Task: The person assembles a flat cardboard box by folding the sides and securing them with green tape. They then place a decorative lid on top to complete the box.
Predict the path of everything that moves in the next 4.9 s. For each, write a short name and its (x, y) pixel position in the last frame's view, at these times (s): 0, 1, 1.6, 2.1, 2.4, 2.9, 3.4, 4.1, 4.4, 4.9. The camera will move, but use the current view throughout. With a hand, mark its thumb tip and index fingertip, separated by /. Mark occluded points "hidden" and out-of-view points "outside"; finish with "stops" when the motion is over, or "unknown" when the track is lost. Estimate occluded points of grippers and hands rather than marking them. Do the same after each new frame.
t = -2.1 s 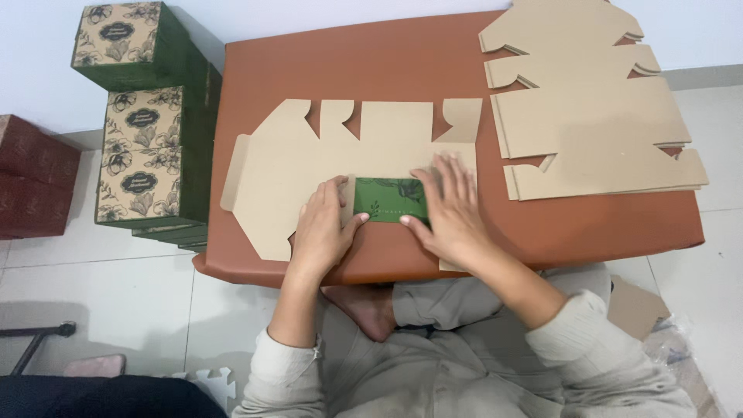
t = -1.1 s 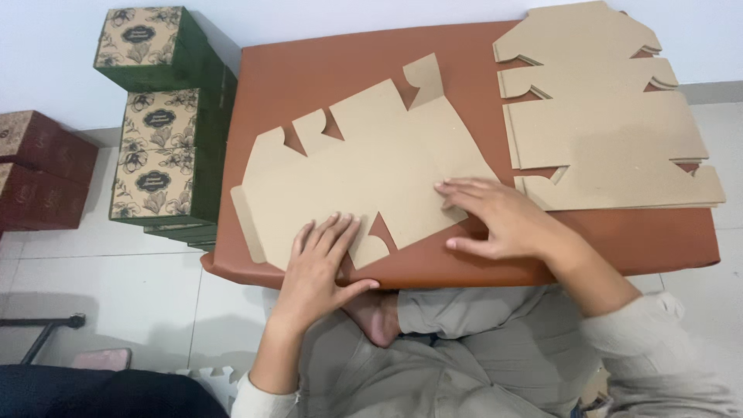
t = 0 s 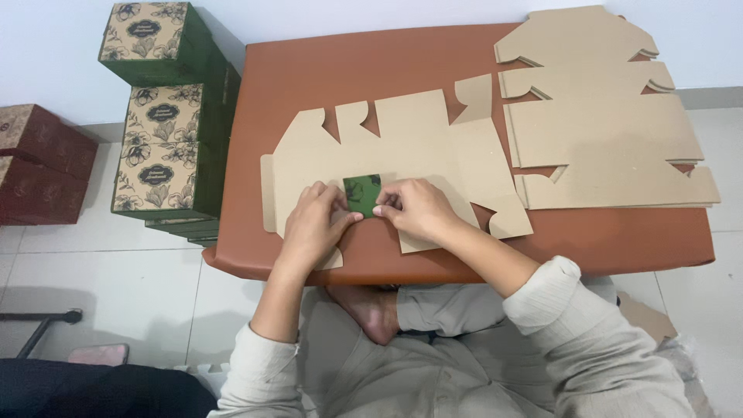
kraft cardboard box blank with green printed sides: (385, 166) (380, 161) (367, 180) (369, 176) (367, 172) (367, 171) (375, 171) (379, 154) (393, 137) (386, 125)
left hand: (358, 219)/(344, 210) (350, 242)/(335, 206) (316, 259)/(317, 246) (304, 242)/(292, 245) (295, 243)/(277, 234) (294, 244)/(276, 234) (295, 235)/(284, 233) (405, 285)/(404, 215) (433, 278)/(428, 222) (362, 220)/(368, 221)
right hand: (382, 212)/(382, 210) (380, 220)/(378, 170) (388, 246)/(372, 243) (333, 232)/(339, 229) (330, 234)/(333, 214) (333, 233)/(334, 198) (365, 261)/(363, 214) (479, 229)/(454, 203) (441, 247)/(428, 220) (462, 232)/(483, 166)

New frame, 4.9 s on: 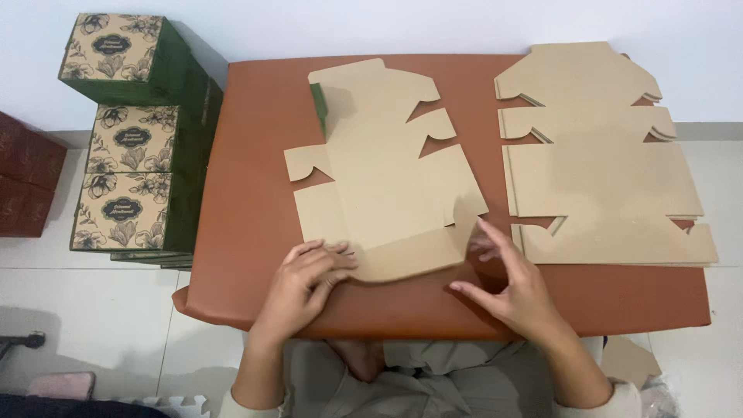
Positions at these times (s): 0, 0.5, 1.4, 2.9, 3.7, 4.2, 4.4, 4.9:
kraft cardboard box blank with green printed sides: (377, 172) (382, 173) (378, 174) (379, 169) (376, 154) (362, 155) (376, 155) (388, 171)
left hand: (347, 275)/(354, 275) (335, 269)/(343, 255) (338, 281)/(332, 276) (322, 256)/(310, 213) (348, 162)/(374, 156) (328, 261)/(325, 230) (350, 233)/(355, 237) (389, 227)/(390, 228)
right hand: (455, 290)/(480, 222) (461, 262)/(468, 249) (462, 264)/(463, 249) (447, 239)/(451, 216) (430, 225)/(439, 222) (424, 221)/(425, 220) (427, 229)/(418, 209) (448, 258)/(438, 252)

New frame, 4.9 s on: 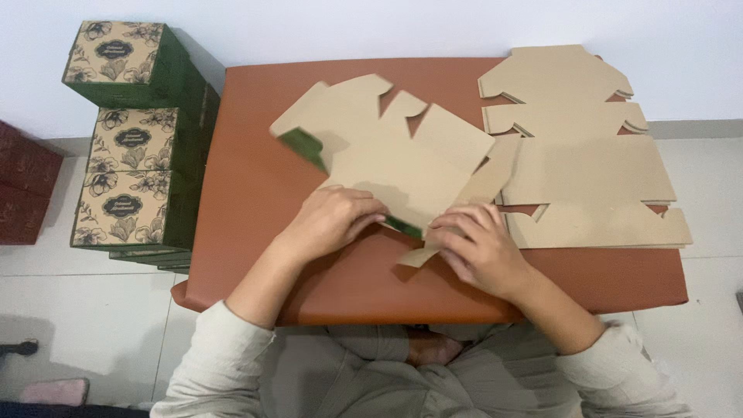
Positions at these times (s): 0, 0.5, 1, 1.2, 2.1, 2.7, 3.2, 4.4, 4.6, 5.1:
kraft cardboard box blank with green printed sides: (381, 163) (353, 178) (352, 180) (353, 183) (351, 187) (352, 188) (357, 191) (346, 164) (346, 171) (361, 174)
left hand: (383, 215)/(384, 217) (394, 216)/(400, 219) (394, 216)/(403, 220) (396, 222)/(405, 227) (399, 226)/(416, 228) (393, 229)/(411, 230) (402, 223)/(422, 232) (291, 210)/(300, 213) (270, 201)/(297, 185) (362, 269)/(360, 268)
right hand: (440, 245)/(430, 239) (437, 215)/(442, 215) (433, 213)/(437, 214) (434, 208)/(438, 209) (424, 224)/(429, 223) (430, 222)/(429, 225) (424, 225)/(425, 229) (442, 177)/(424, 168) (421, 191)/(414, 189) (399, 217)/(396, 212)

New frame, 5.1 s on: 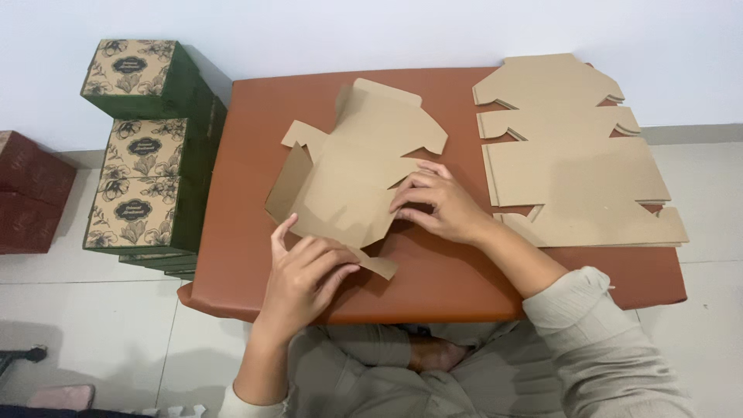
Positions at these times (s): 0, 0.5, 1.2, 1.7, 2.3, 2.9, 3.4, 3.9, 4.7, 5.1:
kraft cardboard box blank with green printed sides: (358, 174) (376, 171) stops
left hand: (358, 264)/(357, 263) (346, 237)/(337, 236) (348, 237)/(344, 235) (353, 238)/(350, 235) (350, 241)/(344, 242) (341, 241)/(336, 239) (347, 234)/(336, 211) (345, 230)/(332, 234) (356, 240)/(341, 231) (369, 233)/(360, 232)
right hand: (395, 216)/(392, 212) (372, 222)/(370, 220) (372, 226)/(373, 224) (371, 226)/(373, 227) (370, 228)/(372, 229) (382, 218)/(374, 220) (377, 221)/(371, 223) (376, 221)/(370, 225) (374, 224)/(366, 225) (446, 170)/(449, 158)

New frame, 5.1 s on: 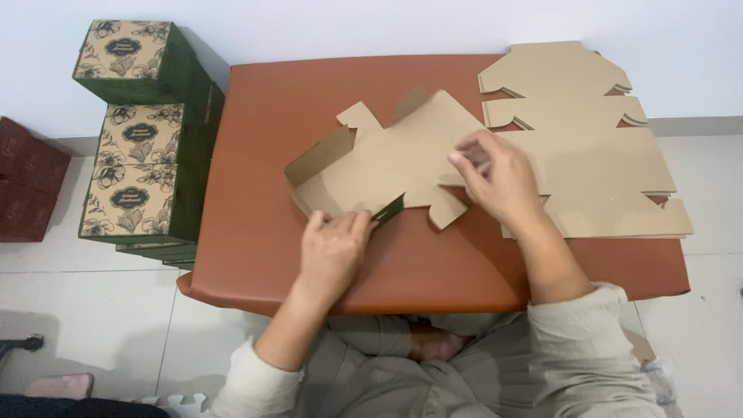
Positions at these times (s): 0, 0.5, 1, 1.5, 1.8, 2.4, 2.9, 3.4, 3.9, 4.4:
kraft cardboard box blank with green printed sides: (381, 166) (381, 175) (386, 169) (379, 173) (386, 184) (386, 187) (404, 183) (394, 183) (390, 173) (390, 167)
left hand: (374, 224)/(365, 224) (299, 102)/(301, 101) (328, 123)/(327, 111) (323, 135)/(316, 126) (347, 157)/(333, 143) (344, 149)/(332, 135) (323, 139)/(353, 130) (366, 151)/(369, 129) (364, 142)/(363, 119) (360, 142)/(362, 133)
right hand: (453, 160)/(457, 148) (467, 181)/(475, 186) (454, 177)/(460, 167) (441, 144)/(448, 133) (435, 126)/(425, 131) (431, 126)/(420, 134) (442, 123)/(439, 138) (434, 133)/(428, 128) (418, 153)/(423, 123) (426, 151)/(426, 133)

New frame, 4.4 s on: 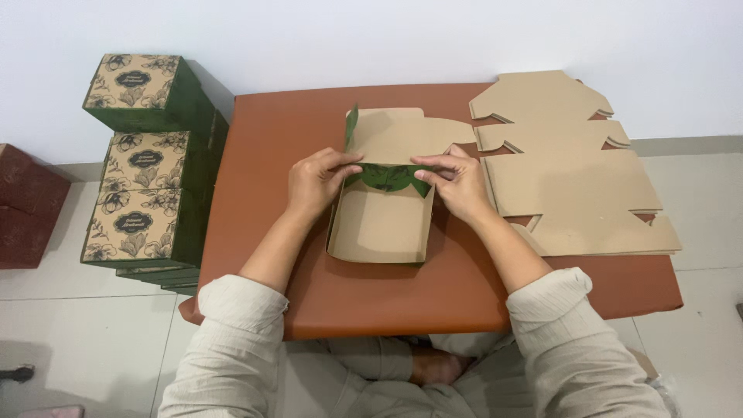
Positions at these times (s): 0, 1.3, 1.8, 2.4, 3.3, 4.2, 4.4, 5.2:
kraft cardboard box blank with green printed sides: (387, 189) (371, 184) (372, 177) (379, 174) stops
left hand: (357, 166)/(359, 157) (324, 142)/(311, 125) (377, 240)/(372, 234) (368, 226)/(360, 233) (340, 115)/(335, 118) (371, 216)/(375, 208) (359, 216)/(361, 213) (369, 222)/(371, 225)
right hand: (420, 174)/(420, 157) (438, 166)/(429, 156) (428, 180)/(415, 171) (408, 193)/(404, 192) (410, 194)/(406, 195) (409, 191)/(405, 195) (409, 193)/(405, 196) (396, 201)/(397, 196)

